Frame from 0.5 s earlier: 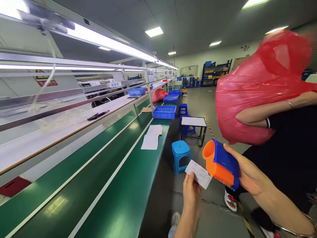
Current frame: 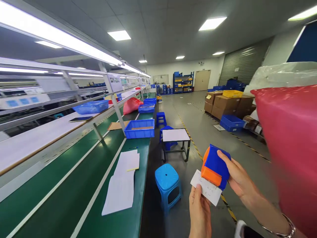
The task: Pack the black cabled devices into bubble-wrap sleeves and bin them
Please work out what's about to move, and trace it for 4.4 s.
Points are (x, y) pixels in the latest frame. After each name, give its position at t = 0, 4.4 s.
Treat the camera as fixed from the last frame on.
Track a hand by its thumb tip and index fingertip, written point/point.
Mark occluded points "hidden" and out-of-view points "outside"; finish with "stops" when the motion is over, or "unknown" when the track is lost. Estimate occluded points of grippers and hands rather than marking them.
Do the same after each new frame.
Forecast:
blue and orange tape dispenser with yellow tape: (216, 167) (135, 88)
small white handwritten note: (206, 187) (143, 94)
left hand: (199, 181)/(199, 175) (143, 93)/(142, 95)
right hand: (217, 152)/(214, 153) (142, 91)/(141, 92)

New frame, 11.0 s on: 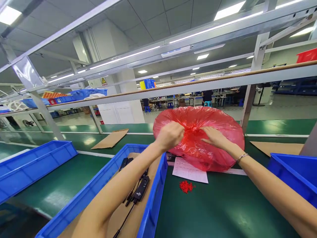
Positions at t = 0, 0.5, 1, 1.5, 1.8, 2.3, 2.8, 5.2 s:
large red plastic bag: (199, 138) (202, 138) (201, 139) (201, 139) (201, 136) (200, 135) (201, 139) (189, 142)
black cabled device: (141, 189) (141, 189) (141, 189) (141, 189) (141, 189) (141, 189) (141, 189) (163, 211)
left hand: (187, 137)/(186, 134) (194, 132)/(194, 129) (195, 129)/(192, 130) unknown
right hand: (199, 133)/(199, 128) (196, 133)/(195, 129) (195, 134)/(197, 132) (196, 133)/(197, 131) (196, 129)/(198, 129) (203, 121)/(205, 124) (200, 125)/(201, 122) unknown

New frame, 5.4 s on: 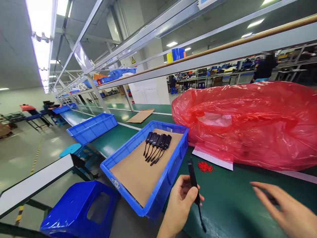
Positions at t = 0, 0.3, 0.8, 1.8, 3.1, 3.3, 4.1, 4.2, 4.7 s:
black cabled device: (194, 183) (154, 164) (164, 160) (164, 151) (168, 155) (165, 161) (167, 156) stops
left hand: (197, 186)/(197, 183) (158, 173)/(153, 165) (162, 169)/(156, 167) (167, 153)/(166, 158) (166, 154)/(166, 158) (164, 155)/(166, 156) (155, 153)/(157, 150) (158, 150)/(158, 148) (163, 142)/(165, 144)
right hand: (258, 193)/(254, 187) (215, 174)/(216, 179) (210, 175)/(213, 180) (165, 146)/(168, 149) (164, 155)/(164, 157) (162, 165)/(164, 164) (213, 167)/(216, 169) (212, 167)/(214, 169) (183, 144)/(185, 146)

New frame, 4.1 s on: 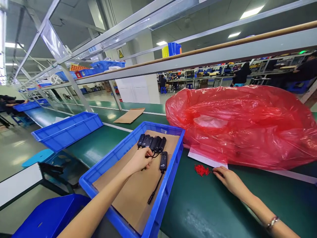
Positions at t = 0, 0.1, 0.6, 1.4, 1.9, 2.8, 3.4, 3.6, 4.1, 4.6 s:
black cabled device: (162, 145) (162, 145) (162, 144) (158, 143) stops
left hand: (150, 160)/(151, 157) (153, 156)/(154, 154) (161, 148)/(162, 150) (159, 148)/(156, 150) (161, 152)/(159, 152) (159, 151)/(155, 151) (153, 145)/(151, 148) (156, 146)/(155, 151) (158, 148)/(156, 153) (159, 147)/(157, 150)
right hand: (211, 171)/(212, 172) (210, 171)/(211, 172) (183, 150)/(184, 151) (154, 143)/(158, 147) (154, 147)/(159, 151) (155, 150)/(158, 150) (156, 145)/(158, 146) (155, 146)/(159, 149) (154, 146)/(158, 149) (154, 148)/(158, 151)

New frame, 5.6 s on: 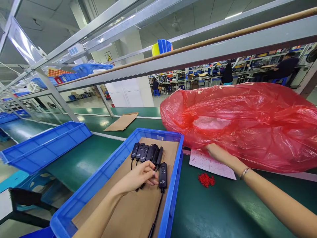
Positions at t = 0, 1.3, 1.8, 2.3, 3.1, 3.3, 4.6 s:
left hand: (160, 171)/(155, 171) (154, 192)/(156, 191) (151, 204)/(155, 197) (138, 170)/(138, 175) (140, 179)/(140, 175) (138, 175)/(142, 168) (152, 161)/(150, 163)
right hand: (198, 151)/(199, 150) (203, 141)/(205, 142) (197, 136)/(198, 140) (175, 146)/(176, 146) (145, 162)/(147, 164) (145, 160)/(147, 161) (146, 159)/(151, 160)

